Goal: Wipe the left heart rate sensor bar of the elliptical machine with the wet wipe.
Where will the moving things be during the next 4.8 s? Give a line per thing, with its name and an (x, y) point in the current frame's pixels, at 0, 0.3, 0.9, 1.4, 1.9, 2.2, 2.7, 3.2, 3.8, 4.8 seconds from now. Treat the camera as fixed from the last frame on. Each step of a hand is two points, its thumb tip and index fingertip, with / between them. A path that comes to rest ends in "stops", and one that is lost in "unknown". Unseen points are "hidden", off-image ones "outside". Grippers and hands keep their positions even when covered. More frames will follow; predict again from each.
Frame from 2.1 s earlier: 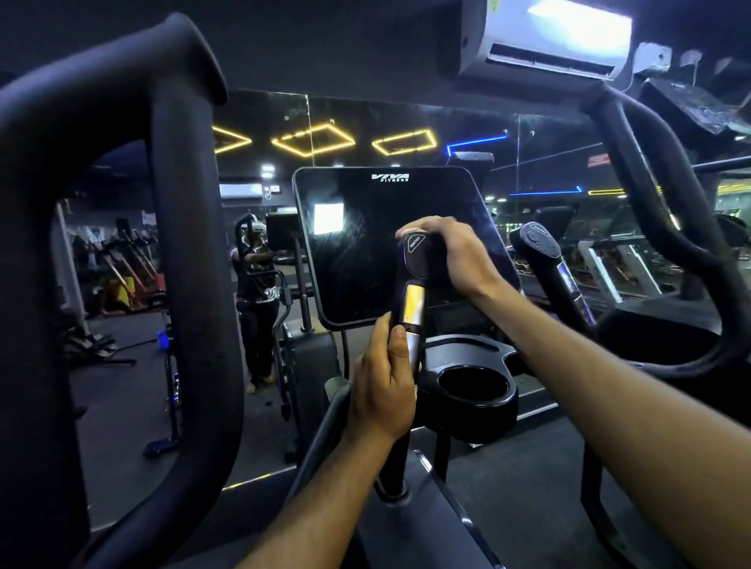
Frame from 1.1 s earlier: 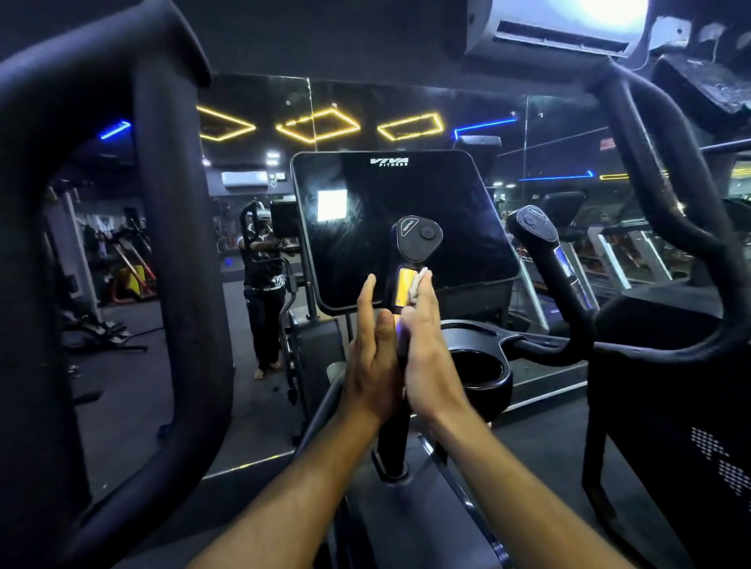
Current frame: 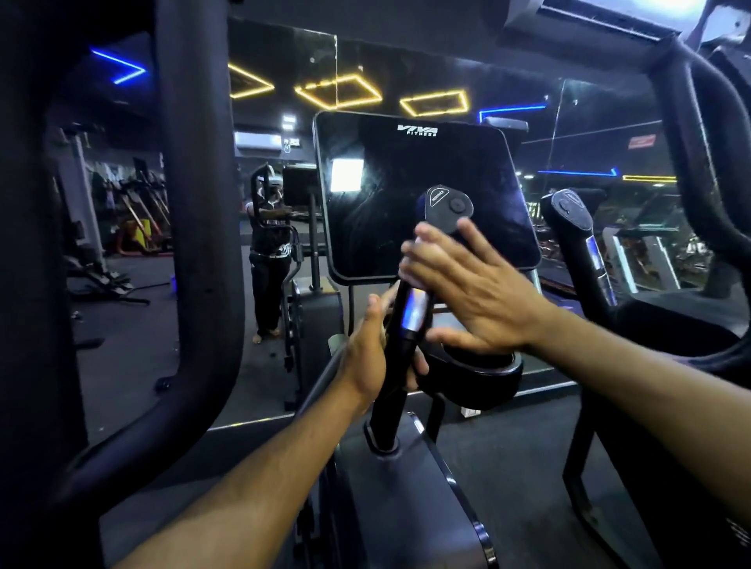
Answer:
white wet wipe: (400, 289) (390, 298) (414, 232) (433, 184) (446, 249) (443, 274) (408, 238) (446, 266) hidden (412, 353)
left hand: (377, 288)/(412, 293) (378, 298)/(422, 305) (383, 299)/(411, 306) (385, 294)/(406, 294) (381, 308)/(399, 289) (384, 299)/(397, 279) (379, 293)/(388, 279) (377, 297)/(372, 272) (372, 304)/(375, 276) (382, 329)/(372, 277)
right hand: (418, 324)/(406, 252) (403, 384)/(386, 304) (404, 259)/(415, 240) (451, 170)/(427, 198) (430, 260)/(426, 234) (457, 248)/(418, 265) (483, 213)/(403, 242) (486, 218)/(411, 242) (435, 234)/(404, 248) (378, 359)/(395, 327)

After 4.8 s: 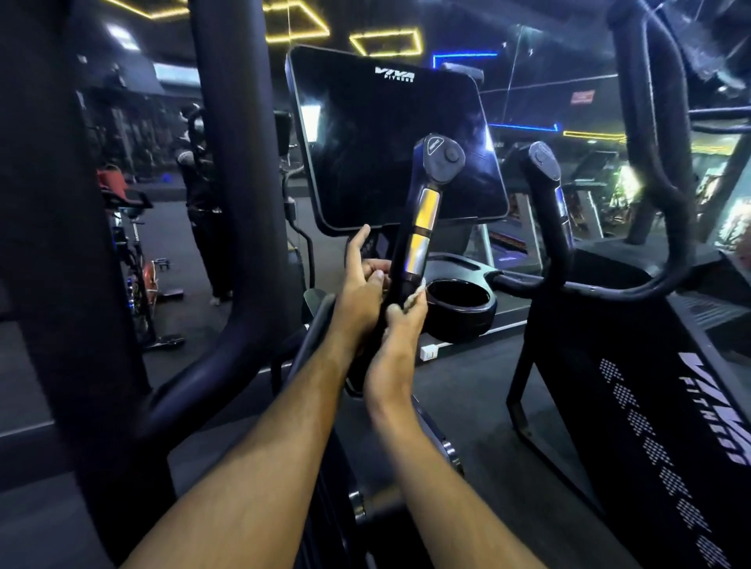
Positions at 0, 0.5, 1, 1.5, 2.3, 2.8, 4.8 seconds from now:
white wet wipe: (414, 296) (365, 321) (376, 332) (386, 344) (398, 338) (394, 287) (363, 321)
left hand: (377, 278)/(365, 228) (350, 257)/(368, 246) (346, 294)/(363, 288) (341, 337)/(350, 311) (356, 358)/(353, 314) (374, 354)/(377, 308) (303, 336)/(322, 320)
right hand: (387, 301)/(395, 274) (402, 297)/(359, 313) (384, 305)/(371, 307) (389, 321)/(382, 327) (411, 319)/(392, 309) (409, 302)/(395, 281) (375, 311)/(380, 318)

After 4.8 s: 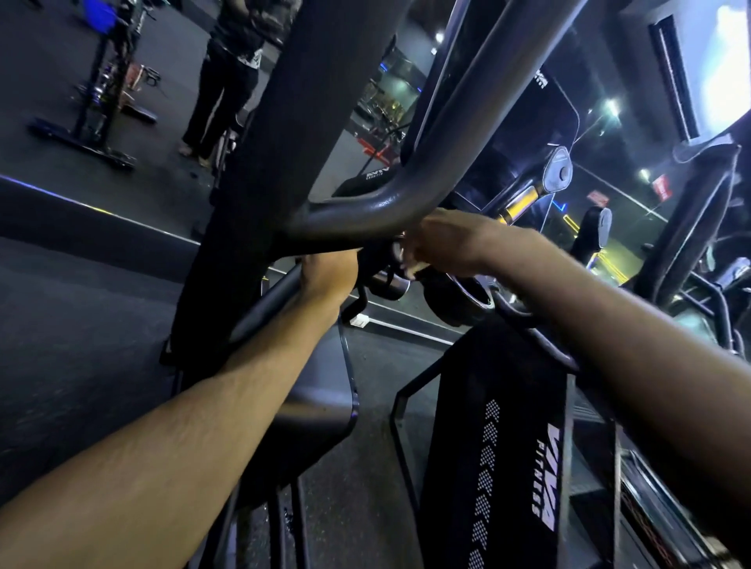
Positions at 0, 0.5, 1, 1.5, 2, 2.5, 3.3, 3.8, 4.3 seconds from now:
white wet wipe: (405, 257) (403, 263) (401, 270) (434, 255) (450, 246) (401, 269) (402, 280) (425, 286) (491, 340)

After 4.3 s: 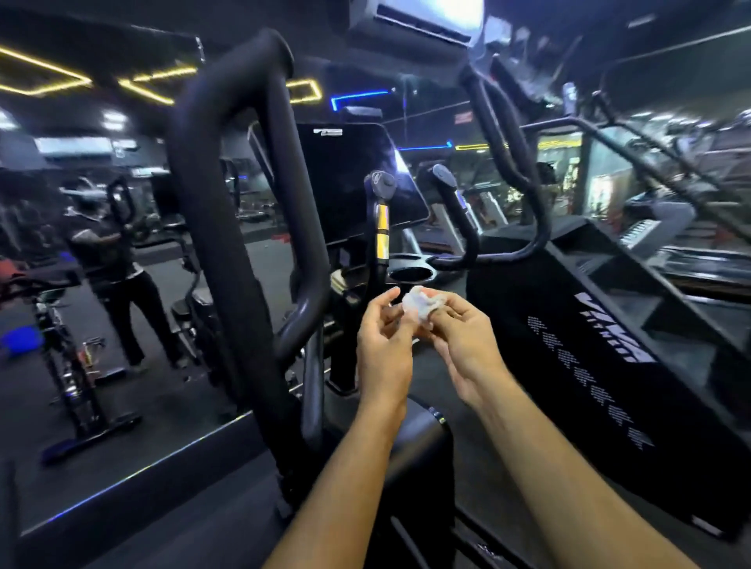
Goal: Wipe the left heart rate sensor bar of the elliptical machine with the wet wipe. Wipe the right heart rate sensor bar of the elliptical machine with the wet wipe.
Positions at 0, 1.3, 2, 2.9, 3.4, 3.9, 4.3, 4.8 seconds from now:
white wet wipe: (419, 305) hidden hidden hidden outside outside outside (651, 348)

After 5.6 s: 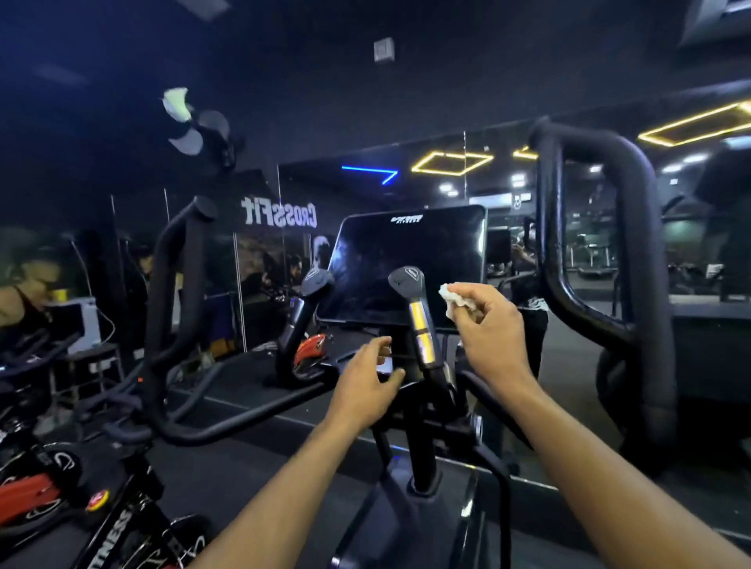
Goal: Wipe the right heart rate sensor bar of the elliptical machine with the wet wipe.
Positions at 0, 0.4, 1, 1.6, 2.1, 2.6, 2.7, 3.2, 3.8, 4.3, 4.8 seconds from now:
white wet wipe: (455, 300) (393, 289) (394, 286) (408, 283) (398, 282) (390, 281) (395, 272) (412, 272) (423, 310) (440, 332) (420, 343)
left hand: (400, 371)/(391, 337) (416, 325)/(435, 332) (406, 332)/(425, 332) (406, 326)/(425, 319) (420, 317)/(416, 288) (431, 330)/(422, 310) (431, 331)/(424, 309) (429, 328)/(411, 289) (417, 258)/(426, 259) (417, 261)/(427, 269) (417, 260)/(427, 271)
right hand: (456, 306)/(444, 285) (399, 314)/(396, 279) (394, 322)/(389, 290) (400, 307)/(413, 271) (423, 258)/(389, 283) (403, 253)/(391, 278) (404, 253)/(392, 274) (421, 276)/(411, 269) (421, 332)/(425, 301) (420, 358)/(435, 321) (410, 365)/(426, 321)

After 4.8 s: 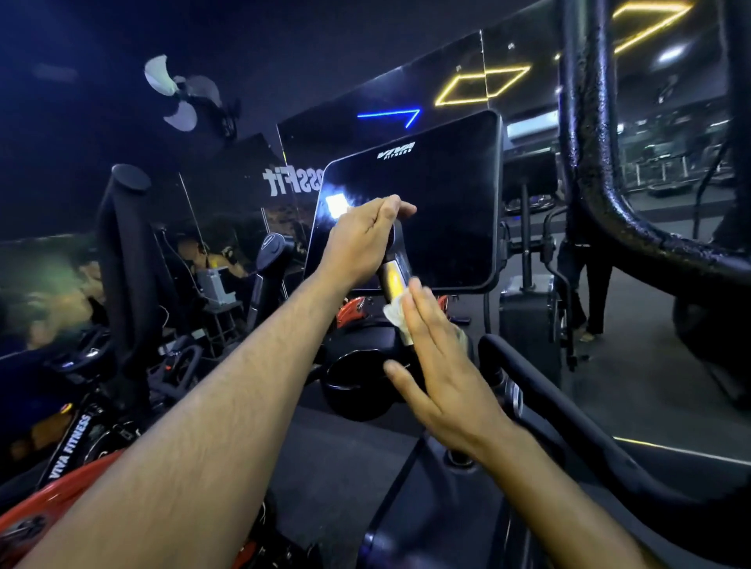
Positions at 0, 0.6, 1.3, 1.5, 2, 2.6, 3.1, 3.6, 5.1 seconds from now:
white wet wipe: (397, 317) (391, 268) (400, 309) (378, 261) (381, 246) (403, 243) (381, 286) (394, 336) (427, 378)
left hand: (389, 199)/(410, 212) (393, 203)/(415, 211) (376, 189)/(411, 222) (374, 185)/(410, 222) (378, 188)/(407, 226) (380, 190)/(408, 225) (380, 190)/(409, 219) (381, 192)/(409, 222) (396, 216)/(401, 222)
right hand: (383, 350)/(404, 284) (374, 347)/(383, 271) (424, 405)/(407, 347) (397, 351)/(393, 304) (385, 347)/(401, 292) (384, 247)/(379, 249) (412, 207)/(366, 276) (423, 273)/(381, 325) (444, 423)/(436, 369)

